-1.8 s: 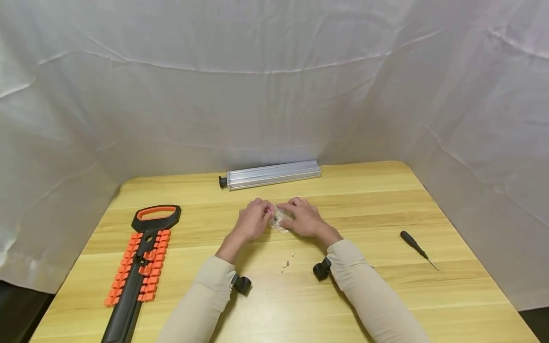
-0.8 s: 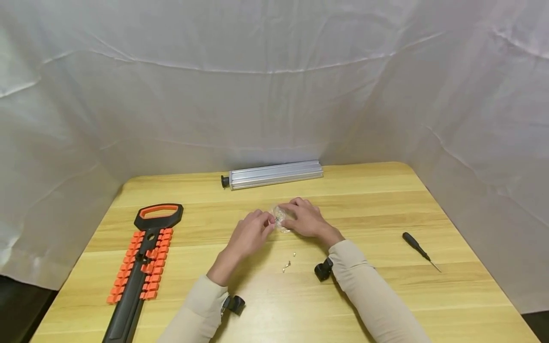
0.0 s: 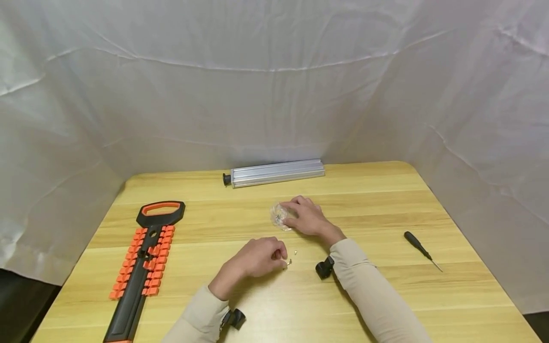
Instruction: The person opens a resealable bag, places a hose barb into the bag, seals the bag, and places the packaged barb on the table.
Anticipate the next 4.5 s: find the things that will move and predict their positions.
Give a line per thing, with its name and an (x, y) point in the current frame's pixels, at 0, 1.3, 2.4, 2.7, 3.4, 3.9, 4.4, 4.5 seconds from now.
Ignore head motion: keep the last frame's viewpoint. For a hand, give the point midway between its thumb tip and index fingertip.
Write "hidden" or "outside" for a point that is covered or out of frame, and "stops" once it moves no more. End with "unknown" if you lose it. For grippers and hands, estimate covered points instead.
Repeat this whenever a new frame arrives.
small metal hose barb: (285, 267) (279, 237) (276, 217) hidden hidden hidden hidden hidden
left hand: (287, 261) (281, 239) (277, 213) (278, 214) (283, 232) (290, 256) (290, 266) (291, 266)

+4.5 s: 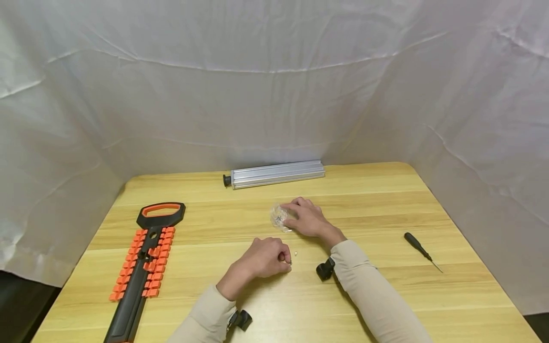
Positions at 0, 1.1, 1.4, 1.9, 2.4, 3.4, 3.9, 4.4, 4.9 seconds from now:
small metal hose barb: (288, 265) (279, 235) (276, 219) (276, 218) hidden hidden hidden hidden hidden
left hand: (291, 267) (281, 236) (278, 218) (280, 213) (280, 214) (292, 249) (295, 263) (293, 264) (292, 251)

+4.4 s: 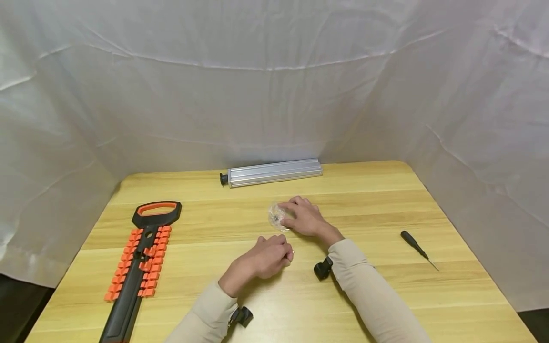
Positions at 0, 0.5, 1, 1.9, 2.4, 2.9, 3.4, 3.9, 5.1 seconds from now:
small metal hose barb: (289, 261) (287, 250) (276, 223) hidden hidden hidden hidden hidden hidden
small metal hose barb: (293, 252) (293, 252) (293, 252) (293, 252) (293, 252) (293, 252) (293, 252) (293, 252) (283, 231)
left hand: (291, 263) (289, 250) (277, 223) (275, 210) (276, 210) (282, 227) (288, 242) (295, 253) (285, 232)

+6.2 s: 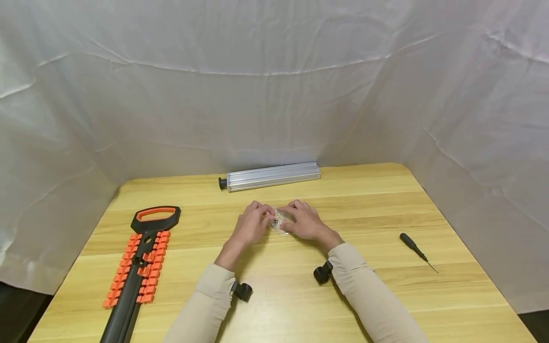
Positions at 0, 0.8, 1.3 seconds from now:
left hand: (275, 217) (278, 229) (275, 226)
right hand: (280, 217) (294, 209) (298, 211)

